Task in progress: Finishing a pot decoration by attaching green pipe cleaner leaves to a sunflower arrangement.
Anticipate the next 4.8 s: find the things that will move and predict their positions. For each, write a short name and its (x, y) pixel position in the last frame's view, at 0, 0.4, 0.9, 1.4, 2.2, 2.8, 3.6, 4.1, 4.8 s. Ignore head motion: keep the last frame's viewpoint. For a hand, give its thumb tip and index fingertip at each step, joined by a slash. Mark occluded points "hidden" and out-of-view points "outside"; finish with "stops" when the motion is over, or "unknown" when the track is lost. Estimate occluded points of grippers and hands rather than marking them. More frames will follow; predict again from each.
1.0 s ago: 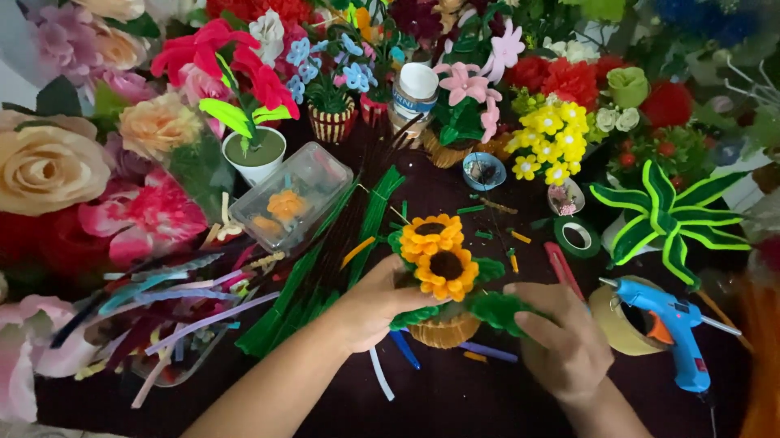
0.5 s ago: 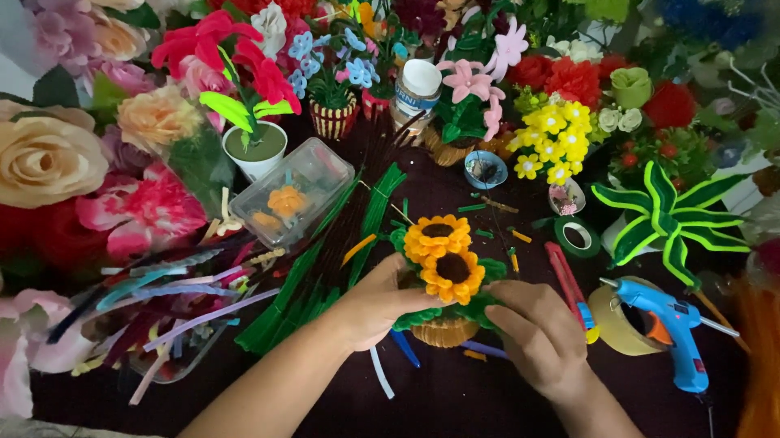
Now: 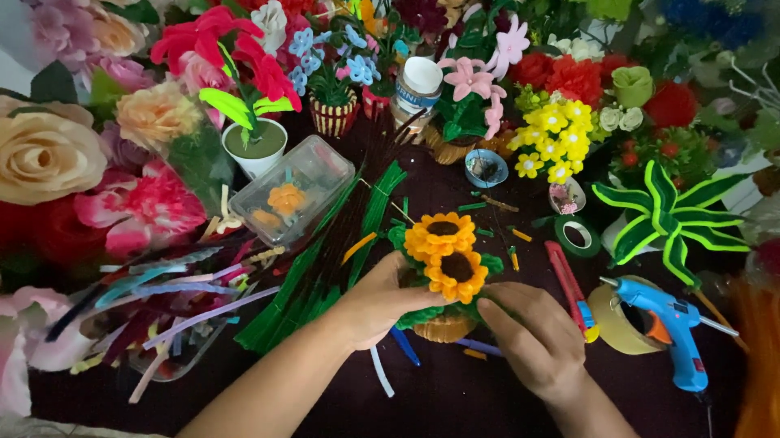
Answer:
sunflower arrangement in small brown pot: (444, 280) (449, 270) (463, 269) (460, 267) (459, 259) (454, 263) (457, 267) (458, 265) (453, 261)
green pipe cleaner leaf: (475, 308) (480, 302) (502, 312) (499, 311) (501, 293) hidden hidden hidden hidden
left hand: (454, 297)/(452, 264) (437, 294)/(439, 253) (463, 340)/(451, 260) (463, 335)/(450, 260) (470, 318)/(446, 242) (469, 303)/(448, 237) (468, 300)/(451, 239) (470, 300)/(449, 238) (464, 308)/(437, 245)
right hand: (491, 318)/(484, 304) (492, 308)/(491, 298) (513, 307)/(515, 305) (502, 308)/(506, 300) (517, 299)/(515, 275) (514, 281)/(507, 260) (514, 283)/(504, 262) (513, 281)/(505, 259) (507, 281)/(506, 258)

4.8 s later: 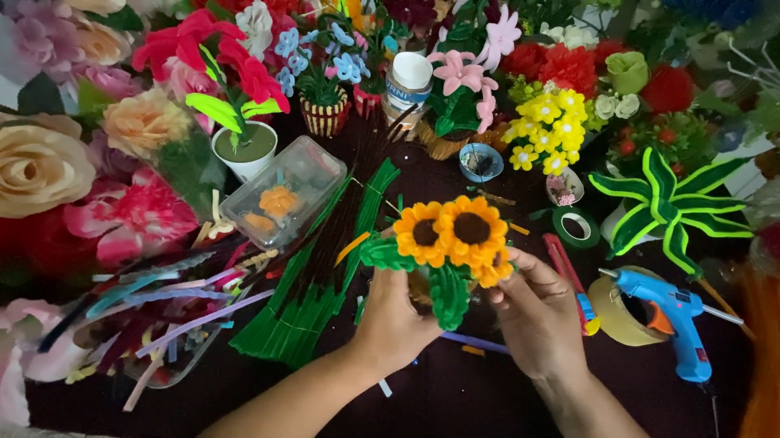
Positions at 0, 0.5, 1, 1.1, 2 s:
left hand: (457, 303)/(428, 241) (465, 306)/(430, 240) (470, 307)/(454, 254) (470, 308)/(454, 252) (470, 302)/(455, 269)
right hand: (502, 275)/(501, 252) (506, 272)/(500, 248) (508, 294)/(539, 259) (503, 294)/(526, 261) (495, 289)/(535, 238)

